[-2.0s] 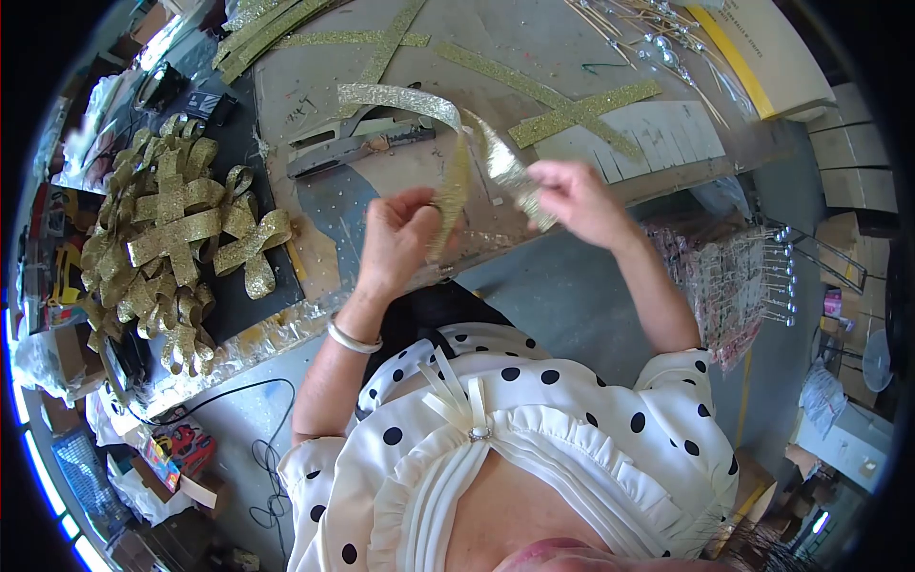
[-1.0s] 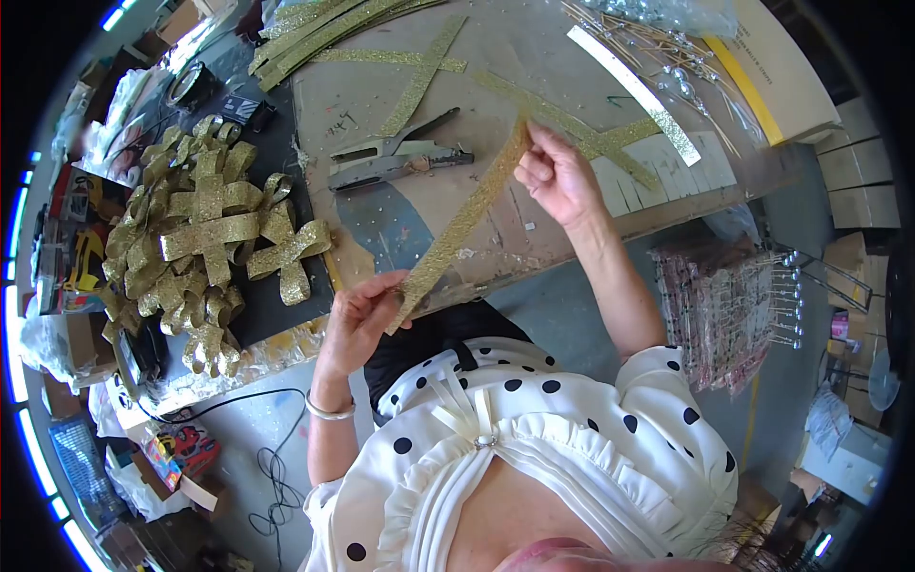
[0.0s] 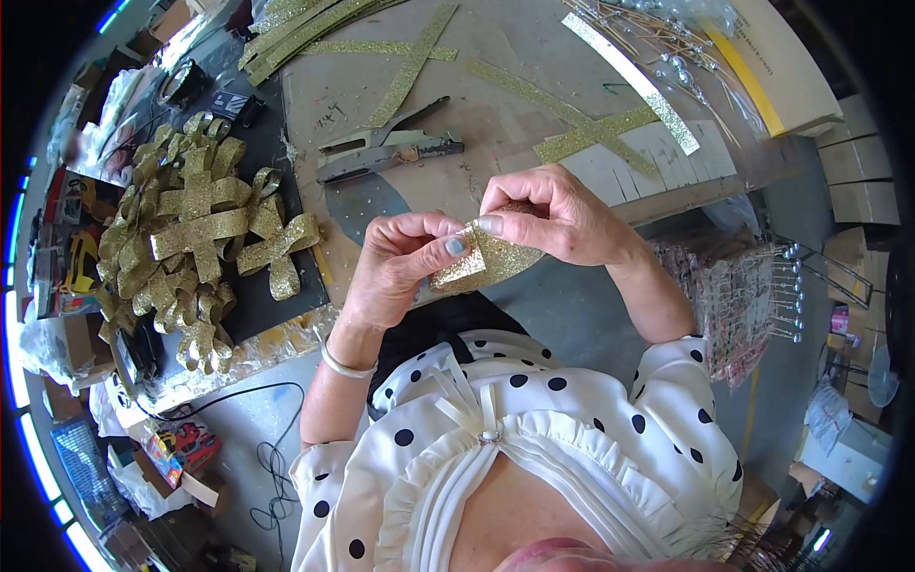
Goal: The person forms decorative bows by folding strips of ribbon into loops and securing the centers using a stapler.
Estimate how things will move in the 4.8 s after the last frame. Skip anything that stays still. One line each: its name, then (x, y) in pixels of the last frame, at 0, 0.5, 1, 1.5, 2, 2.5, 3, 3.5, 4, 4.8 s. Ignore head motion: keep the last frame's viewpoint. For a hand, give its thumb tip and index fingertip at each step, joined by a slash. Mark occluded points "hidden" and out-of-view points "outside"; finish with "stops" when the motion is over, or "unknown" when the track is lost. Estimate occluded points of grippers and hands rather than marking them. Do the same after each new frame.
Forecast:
gold glitter ribbon strip: (493, 260) (491, 262) (493, 261) (491, 259) (492, 255) (495, 251) (493, 256) (471, 206) stops
left hand: (456, 243)/(463, 235) (461, 246)/(468, 237) (466, 245)/(471, 236) (464, 242)/(469, 234) (466, 239)/(472, 228) (473, 244)/(475, 223) (473, 244)/(477, 230) (445, 218)/(450, 210) (442, 224)/(443, 213) (460, 245)/(465, 232)
right hand: (489, 228)/(502, 234) (489, 231)/(499, 237) (492, 233)/(502, 237) (491, 233)/(500, 234) (492, 229)/(501, 230) (495, 220)/(504, 227) (494, 231)/(503, 235) (481, 225)/(482, 228) (468, 225)/(461, 220) (480, 241)/(502, 235)

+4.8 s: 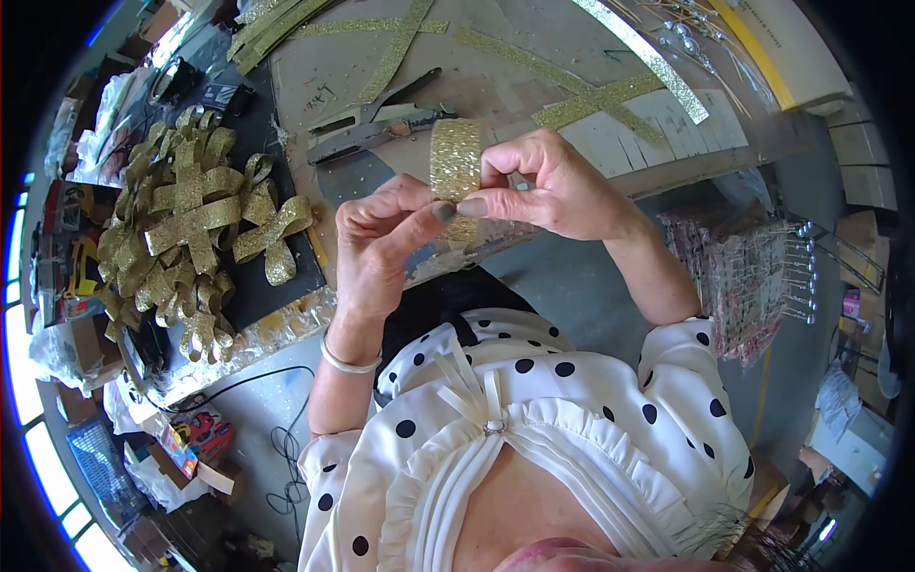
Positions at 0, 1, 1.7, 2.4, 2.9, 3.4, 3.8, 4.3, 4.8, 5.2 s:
gold glitter ribbon strip: (455, 179) (458, 198) (439, 184) (451, 175) (446, 190) (353, 181) (303, 183) (353, 158) (394, 149) (417, 74)
gray metal plier stapler: (377, 132) (377, 132) (377, 132) (377, 132) (377, 132) (377, 132) (377, 120) (426, 162) (457, 162) (470, 99)
left hand: (448, 218)/(451, 204) (461, 262)/(457, 243) (432, 200)/(435, 185) (436, 184)/(431, 165) (425, 197)/(432, 191) (335, 194)/(345, 186) (291, 195)/(291, 187) (337, 170)/(339, 162) (337, 157)/(352, 149) (248, 213)/(306, 169)
right hand: (468, 213)/(493, 205) (463, 146)/(464, 155) (469, 189)/(469, 196) (471, 180)/(478, 190) (471, 192)/(451, 184) (406, 152)/(393, 98) (409, 139)/(410, 124) (492, 189)/(467, 161) (492, 183)/(484, 152) (489, 140)/(504, 123)

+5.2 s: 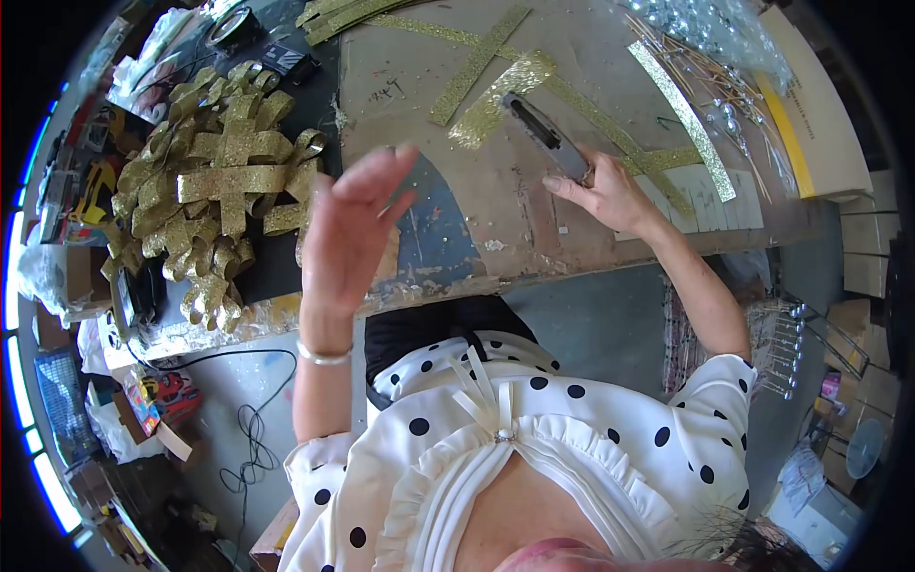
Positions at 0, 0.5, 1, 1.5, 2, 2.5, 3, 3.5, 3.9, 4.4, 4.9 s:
gold glitter ribbon strip: (500, 100) (507, 97) (520, 85) (517, 85) (513, 85) (512, 88) (504, 94) (473, 122) (369, 110) (362, 102) (362, 102)
gray metal plier stapler: (550, 142) (555, 140) (567, 138) (564, 135) (563, 134) (562, 137) (555, 139) (533, 163) (524, 172) stops
gold glitter ribbon strip: (479, 64) (479, 64) (479, 64) (479, 64) (479, 64) (479, 64) (479, 64) (479, 64) (479, 64) (498, 54) (538, 79)
left hand: (319, 188)/(385, 162) (359, 389)/(335, 380) (170, 505)/(254, 517) outside outside outside outside (412, 148)/(411, 126) (368, 109)/(367, 98) (459, 92)/(445, 84) (502, 123)/(496, 107)
right hand: (553, 182)/(566, 169) (554, 180)/(565, 173) (560, 171)/(580, 182) (561, 173)/(577, 182) (558, 176)/(573, 174) (555, 175)/(574, 180) (550, 178)/(575, 181) (538, 211)/(550, 175) (539, 198)/(565, 158) (538, 145)/(546, 130) (561, 74)/(547, 78)

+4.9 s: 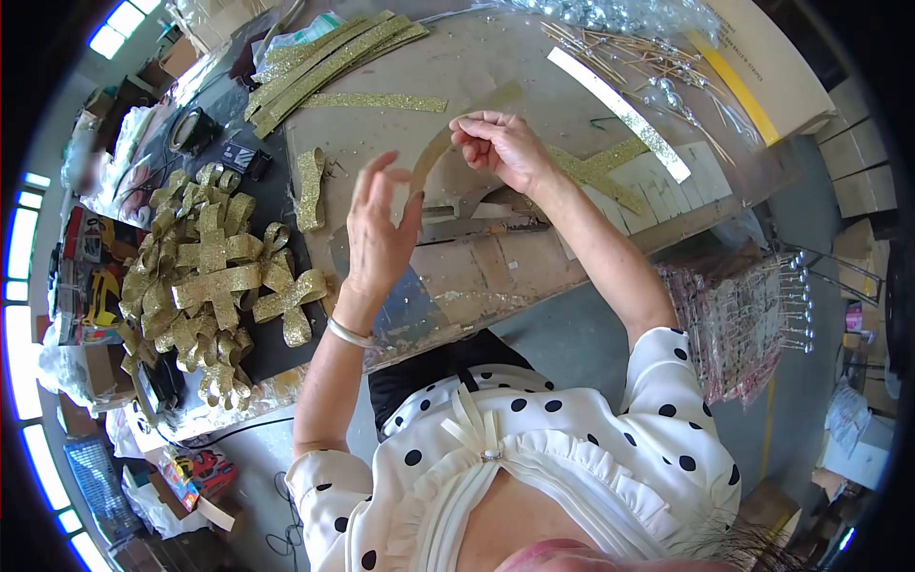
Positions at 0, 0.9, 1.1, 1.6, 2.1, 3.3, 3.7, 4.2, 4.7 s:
gold glitter ribbon strip: (452, 129) (461, 114) (470, 150) (496, 203) (489, 224) (469, 332) (467, 330) (467, 321) (467, 315)
left hand: (416, 189)/(407, 178) (422, 146)/(417, 143) (436, 182)/(434, 180) (420, 265)/(426, 267) (417, 292)/(427, 288) (440, 319)/(450, 315) (444, 317)/(449, 311) (447, 310)/(449, 306) (447, 310)/(449, 303)
right hand: (466, 119)/(455, 127) (498, 130)/(491, 142) (530, 111)/(509, 119) (571, 172)/(544, 152) (574, 184)/(550, 167) (471, 306)/(462, 295) (470, 309)/(460, 295) (470, 300)/(460, 285) (472, 294)/(461, 279)

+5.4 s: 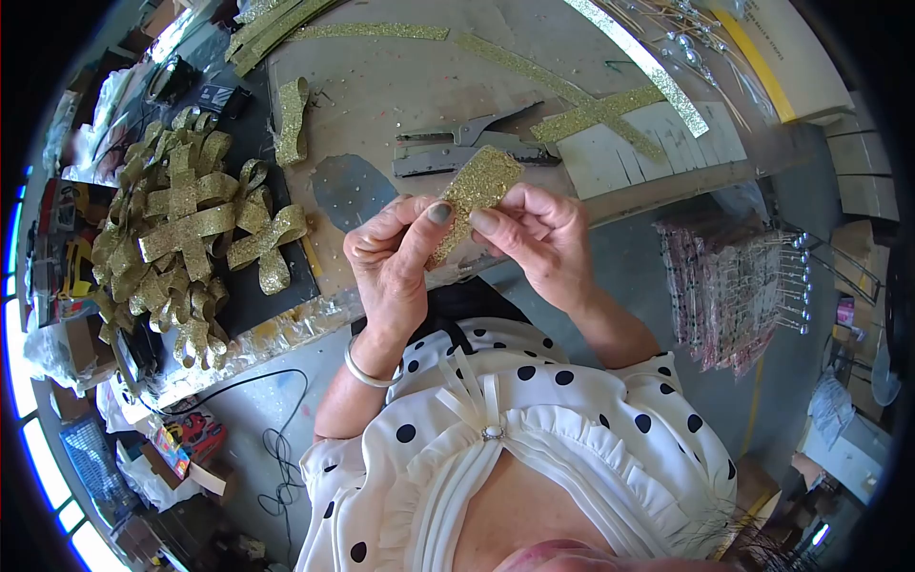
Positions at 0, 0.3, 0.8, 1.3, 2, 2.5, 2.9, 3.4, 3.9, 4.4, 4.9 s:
gray metal plier stapler: (465, 149) (465, 149) (465, 149) (465, 149) (465, 149) (465, 149) (465, 149) (465, 149) (470, 115) (451, 164) (456, 171)
gold glitter ribbon strip: (472, 197) (467, 189) (415, 132) (444, 146) (422, 148) (436, 147) (433, 160) (385, 157) (329, 158) (360, 153) (383, 157)
left hand: (440, 210)/(446, 206) (446, 218)/(449, 215) (397, 155)/(398, 143) (435, 204)/(433, 190) (409, 160)/(415, 151) (414, 145)/(415, 140) (406, 164)/(415, 160) (368, 160)/(376, 159) (310, 163)/(317, 157) (342, 157)/(348, 154) (361, 158)/(366, 155)
right hand: (479, 224)/(481, 225) (484, 214)/(490, 219) (450, 128)/(459, 139) (457, 101)/(456, 112) (451, 154)/(449, 164) (455, 150)/(468, 167) (453, 157)/(467, 174) (465, 171)/(460, 104) (507, 179)/(470, 152) (494, 193)/(472, 157) (474, 200)/(478, 165)

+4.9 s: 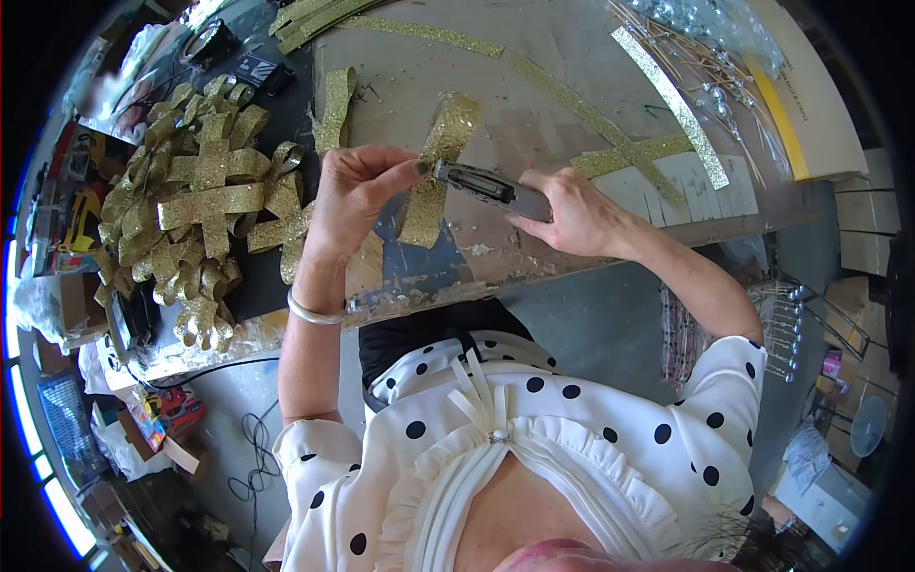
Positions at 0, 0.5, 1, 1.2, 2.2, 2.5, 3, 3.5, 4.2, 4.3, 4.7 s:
gold glitter ribbon strip: (336, 109) (336, 109) (336, 109) (347, 86) (442, 135) (444, 138) (447, 139) (446, 150) (457, 203) stops
gray metal plier stapler: (503, 193) (500, 140) (516, 146) stops
gold glitter ribbon strip: (437, 167) (435, 116) (518, 107) (520, 100) (453, 112) (456, 117) (461, 120) (462, 133) (481, 185) stops
left hand: (420, 166)/(424, 163) (423, 124)/(429, 123) (362, 83)/(340, 84) (347, 108)/(340, 111) (436, 139)/(448, 138) (444, 145)/(455, 144) (446, 143)/(458, 151) (448, 158)/(463, 162) (463, 218)/(470, 210) stops
right hand: (516, 225)/(523, 191) (508, 164)/(529, 120) (527, 123)/(525, 129) (534, 118)/(532, 122) (478, 137)/(480, 140) (478, 139)/(474, 146) (482, 142)/(475, 147) (482, 153)/(476, 162) (487, 205)/(484, 205) (489, 209)/(490, 211) (489, 213)/(486, 210)

